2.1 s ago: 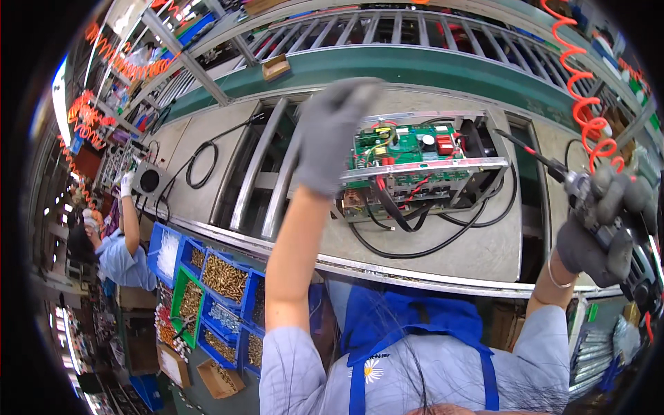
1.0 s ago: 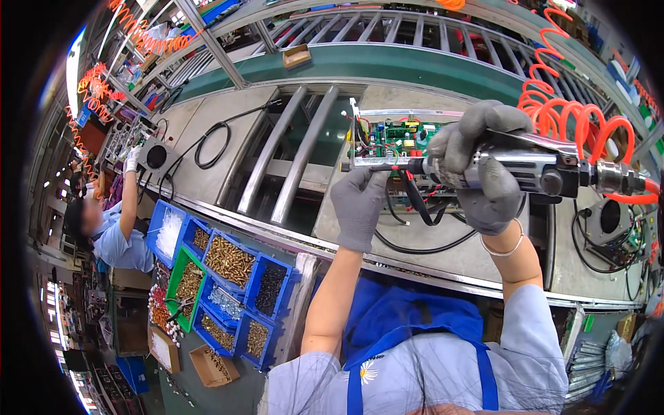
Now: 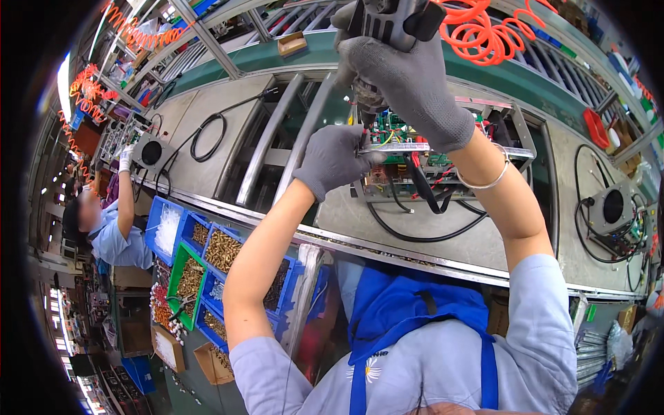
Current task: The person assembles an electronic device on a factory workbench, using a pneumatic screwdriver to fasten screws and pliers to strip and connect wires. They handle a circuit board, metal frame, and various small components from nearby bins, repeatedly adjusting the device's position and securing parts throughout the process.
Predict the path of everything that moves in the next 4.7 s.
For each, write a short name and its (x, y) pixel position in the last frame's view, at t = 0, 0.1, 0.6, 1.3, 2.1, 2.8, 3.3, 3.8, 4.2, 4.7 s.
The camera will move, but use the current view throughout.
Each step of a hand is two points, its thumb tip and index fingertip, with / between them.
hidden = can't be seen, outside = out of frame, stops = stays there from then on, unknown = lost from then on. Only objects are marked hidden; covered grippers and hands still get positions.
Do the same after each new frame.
silver pneumatic screwdriver: (379, 47) (377, 48) (333, 44) (444, 69) (587, 270) (595, 257) (609, 265) (621, 262) (625, 172) (585, 100)
left hand: (383, 159)/(360, 152) (383, 159)/(360, 153) (378, 142)/(374, 142) (349, 207)/(352, 194) (460, 196)/(466, 209) (478, 188)/(485, 203) (484, 180)/(493, 188) (508, 166)/(515, 181) (514, 161)/(529, 104) (503, 159)/(516, 113)
right hand: (340, 48)/(340, 24) (339, 47)/(337, 25) (303, 34)/(312, 37) (414, 80)/(394, 50) (581, 277)/(602, 243) (596, 263)/(616, 224) (602, 270)/(628, 234) (618, 270)/(640, 233) (613, 154)/(615, 133) (581, 70)/(577, 63)

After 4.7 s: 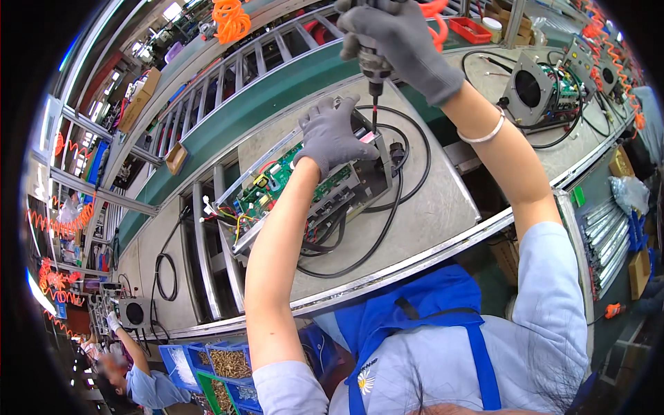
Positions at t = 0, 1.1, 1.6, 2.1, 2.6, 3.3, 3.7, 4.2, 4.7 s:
silver pneumatic screwdriver: (376, 36) (365, 233) (391, 295) (390, 283) (399, 277) (419, 271) (442, 248) (424, 250) (421, 249)
left hand: (367, 153)/(353, 99) (373, 245)/(369, 226) (341, 302)/(329, 276) (257, 400)/(246, 396) (248, 393)/(248, 390) (211, 338)/(217, 327) (257, 187)/(266, 169) (310, 150)/(317, 143) (322, 160)/(326, 153)
right hand: (343, 15)/(337, 10) (375, 259)/(368, 225) (358, 294)/(356, 298) (389, 280)/(380, 282) (408, 280)/(391, 270) (430, 280)/(408, 261) (459, 271)/(430, 233) (430, 275)/(410, 241) (424, 279)/(409, 240)

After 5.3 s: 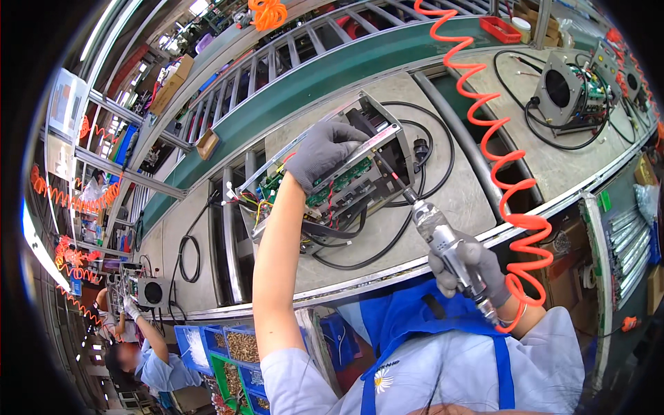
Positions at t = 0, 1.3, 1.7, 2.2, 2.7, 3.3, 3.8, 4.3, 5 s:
silver pneumatic screwdriver: (444, 244) (377, 284) (373, 284) (372, 284) (377, 287) (390, 290) (388, 291) (383, 290) (370, 297)
metal-framed device with green circuit board and top rails: (330, 176) (327, 177) (330, 176) (328, 177) (337, 172) (360, 162) (361, 166) (359, 166) (345, 171)
left hand: (358, 150)/(366, 142) (251, 187)/(258, 167) (252, 187)/(259, 168) (251, 183)/(262, 168) (283, 190)/(290, 180) (325, 179)/(330, 170) (325, 178)/(330, 169) (323, 179)/(328, 169) (306, 187)/(312, 176)
right hand: (462, 247)/(429, 242) (370, 309)/(362, 271) (369, 312)/(360, 267) (384, 282)/(360, 281) (394, 281)/(365, 283) (404, 298)/(381, 282) (399, 299)/(381, 286) (386, 302)/(377, 285) (363, 304)/(361, 284)

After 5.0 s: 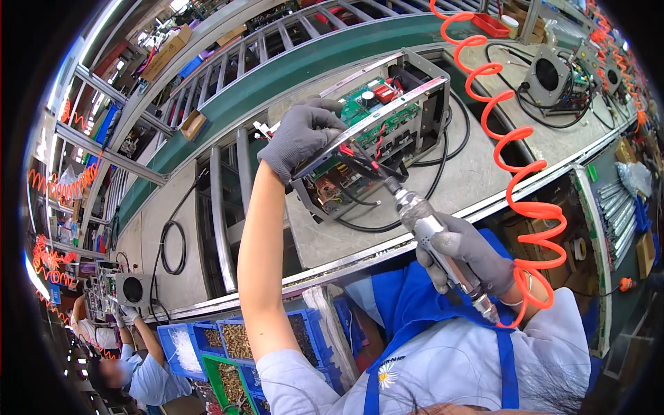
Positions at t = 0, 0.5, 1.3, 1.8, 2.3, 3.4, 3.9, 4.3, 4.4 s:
silver pneumatic screwdriver: (432, 237) (416, 248) (439, 259) (454, 188) (447, 200) (470, 183) (475, 187) (530, 191) (541, 176)
metal-framed device with green circuit board and top rails: (365, 133) (351, 140) (281, 168) (232, 193) stops
open device with green circuit board, fan and wires: (560, 81) (560, 81) (560, 81) (560, 81) (567, 83) (532, 82) (484, 91) stops
grey work pallet: (384, 169) (384, 169) (323, 194) (279, 185) stops
grey work pallet: (547, 104) (547, 104) (547, 104) (547, 104) (541, 99) (508, 105) (452, 132) stops
left hand: (337, 137)/(343, 127) (317, 145)/(325, 135) (230, 167)/(212, 151) (400, 213)/(404, 204) (462, 217)/(467, 217) (456, 233)/(463, 238) (451, 232)/(465, 242) (514, 233)/(522, 212) (521, 221)/(524, 200)
right hand: (436, 238)/(412, 230) (407, 240)/(399, 247) (435, 259)/(421, 259) (446, 191)/(444, 177) (553, 100)/(562, 103) (510, 106)/(527, 94) (439, 158)/(444, 125) (531, 185)/(525, 172) (547, 177)/(544, 162)

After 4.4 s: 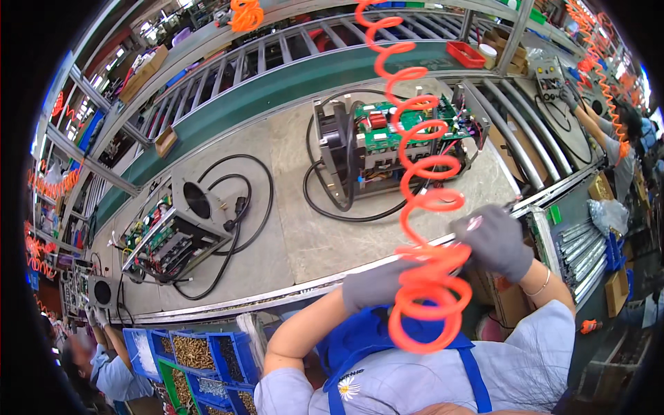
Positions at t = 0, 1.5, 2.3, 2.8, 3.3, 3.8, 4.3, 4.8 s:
silver pneumatic screwdriver: (467, 233) (489, 173) stops
open device with green circuit board, fan and wires: (396, 143) (380, 183) (375, 170) (371, 172) (408, 157) (407, 164) (410, 162) (397, 169)
left hand: (425, 285)/(437, 261) (267, 229)/(268, 234) (327, 236)/(329, 226) (291, 114)/(277, 98) (437, 105)/(430, 108) (441, 147)/(428, 141) (448, 144)/(433, 144) (448, 146)/(435, 147)
right hand: (471, 237)/(466, 222) (459, 195)/(462, 178) (450, 193)/(455, 181) (448, 194)/(454, 181) (473, 181)/(471, 166) (469, 149)/(460, 139) (473, 156)/(471, 140) (462, 184)/(470, 179)

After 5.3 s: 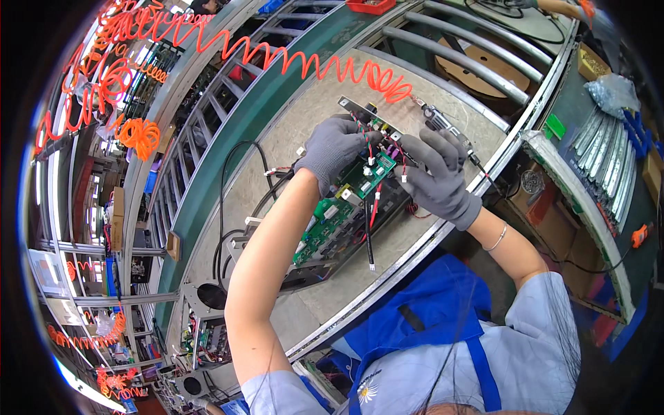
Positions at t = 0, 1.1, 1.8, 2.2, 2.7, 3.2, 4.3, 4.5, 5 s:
open device with green circuit board, fan and wires: (332, 204) (330, 209) (329, 205) (329, 202) (339, 201) (341, 199) (339, 196) stops
left hand: (377, 138)/(368, 145) (357, 122)/(355, 129) (384, 247)/(371, 244) (421, 191)/(417, 182) (368, 120)/(362, 116) (346, 117)/(340, 115) (361, 95)/(359, 93) (344, 83)/(345, 89) (266, 85)/(272, 93)
right hand: (402, 179)/(401, 178) (364, 103)/(359, 90) (346, 128)/(349, 123) (330, 117)/(340, 119) (338, 111)/(337, 112) (335, 105)/(336, 109) (389, 151)/(391, 125) (390, 149)/(392, 126) (394, 157)/(394, 132)

